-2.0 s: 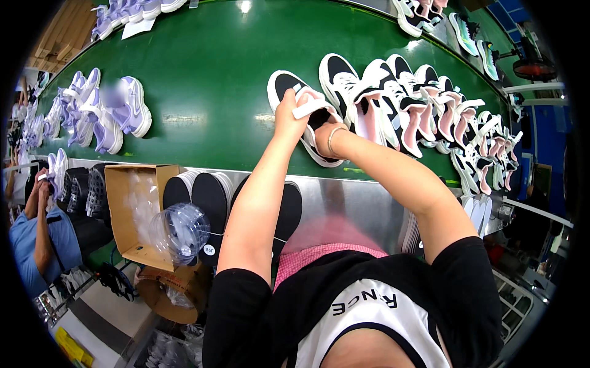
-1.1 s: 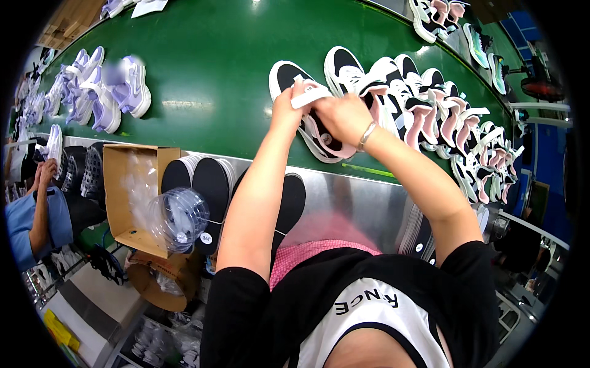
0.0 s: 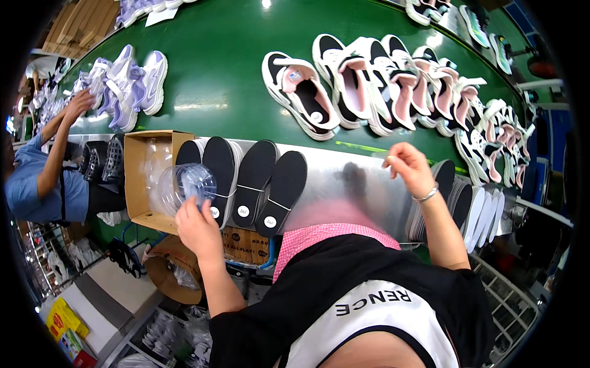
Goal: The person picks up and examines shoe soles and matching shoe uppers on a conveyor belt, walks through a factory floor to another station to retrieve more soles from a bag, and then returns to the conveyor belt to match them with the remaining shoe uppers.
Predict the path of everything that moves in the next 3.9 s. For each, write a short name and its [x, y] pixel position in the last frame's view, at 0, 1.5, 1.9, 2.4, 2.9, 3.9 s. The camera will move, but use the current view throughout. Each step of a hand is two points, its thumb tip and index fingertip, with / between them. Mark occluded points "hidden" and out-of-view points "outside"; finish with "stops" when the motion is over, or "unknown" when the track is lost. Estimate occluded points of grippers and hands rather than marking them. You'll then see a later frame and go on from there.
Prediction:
black and white sneaker with pink lining: [341, 81] [343, 98] [331, 96] [332, 95] stops
clear plastic water bottle: [187, 190] [408, 202] stops
black insole with size sticker: hidden [398, 156] [354, 115] [345, 102] [344, 101] [295, 85]
left hand: [211, 200]/[194, 194] [335, 77]/[325, 77] [333, 77]/[323, 78] [334, 80]/[324, 80] [335, 78]/[324, 79] [318, 94]/[303, 75]
right hand: [390, 158]/[390, 159] [385, 143]/[385, 150] [368, 148]/[371, 138] [344, 122]/[345, 121] [351, 131]/[350, 128] [444, 206]/[456, 200]

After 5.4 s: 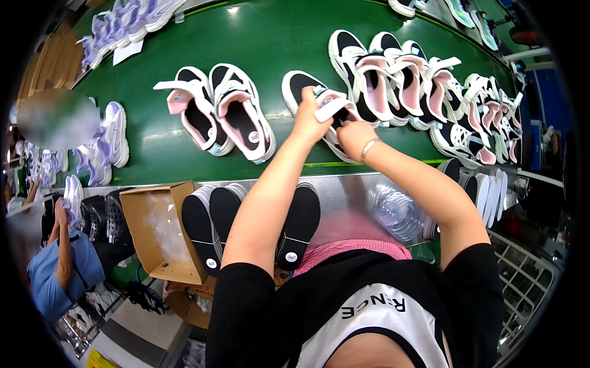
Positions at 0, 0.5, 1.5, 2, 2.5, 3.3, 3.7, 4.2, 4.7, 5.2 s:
black and white sneaker with pink lining: [322, 114] [320, 115] [324, 116] [322, 115] [324, 117] [331, 118] [293, 111] stops
black and white sneaker with pink lining: [361, 76] [361, 76] [361, 76] [361, 76] [361, 76] [361, 76] [361, 76] [361, 76] [361, 72] [387, 105]
black and white sneaker with pink lining: [461, 145] [461, 145] [461, 145] [461, 145] [461, 145] [461, 145] [461, 145] [453, 142] [457, 113] [462, 114]
black insole with size sticker: [340, 120] [338, 122] [341, 127] [339, 127] [346, 129] [357, 122] stops
left hand: [330, 111]/[318, 90] [326, 124]/[313, 98] [321, 122]/[314, 100] [329, 123]/[317, 103] [326, 122]/[315, 102] [312, 86]/[322, 94] [302, 79]/[289, 58] [383, 128]/[390, 97] [379, 119]/[382, 103] [382, 125]/[370, 101]
right hand: [347, 140]/[347, 140] [340, 143]/[339, 138] [356, 154]/[352, 151] [329, 137]/[331, 133] [358, 161]/[353, 152] [337, 111]/[335, 108] [436, 210]/[435, 207] [475, 146]/[477, 129] [469, 112]/[474, 105] [472, 197]/[480, 190]

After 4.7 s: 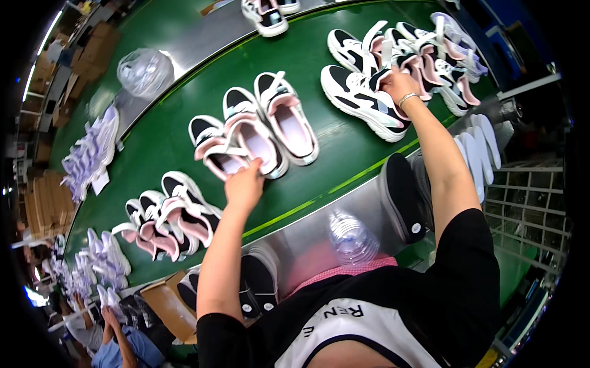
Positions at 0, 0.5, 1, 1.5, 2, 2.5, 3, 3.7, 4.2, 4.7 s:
black and white sneaker with pink lining: [220, 152] [248, 172] [254, 179] [253, 186] [255, 184] [256, 184] [259, 181] [254, 190] [214, 192] [214, 192]
black and white sneaker with pink lining: [255, 132] [255, 132] [255, 132] [255, 132] [255, 132] [255, 132] [255, 132] [255, 132] [255, 132] [267, 141]
black insole with size sticker: hidden [438, 189] [409, 213] [257, 207] [250, 197] [251, 193] [259, 197] [227, 222] stops
left hand: [263, 179]/[259, 161] [253, 193]/[225, 184] [230, 168]/[226, 165] [236, 170]/[234, 177] [236, 174]/[234, 178] [237, 174]/[235, 178] [236, 175]/[236, 177] [220, 184]/[235, 183] [206, 176]/[199, 174] [259, 125]/[249, 124]
right hand: [380, 88]/[384, 75] [433, 182]/[441, 169] [417, 189]/[413, 189] [287, 202]/[284, 191] [279, 197]/[279, 194] [279, 197]/[279, 191] [300, 209]/[299, 202] [276, 203]/[275, 198] [413, 203]/[414, 193] [428, 182]/[434, 177]

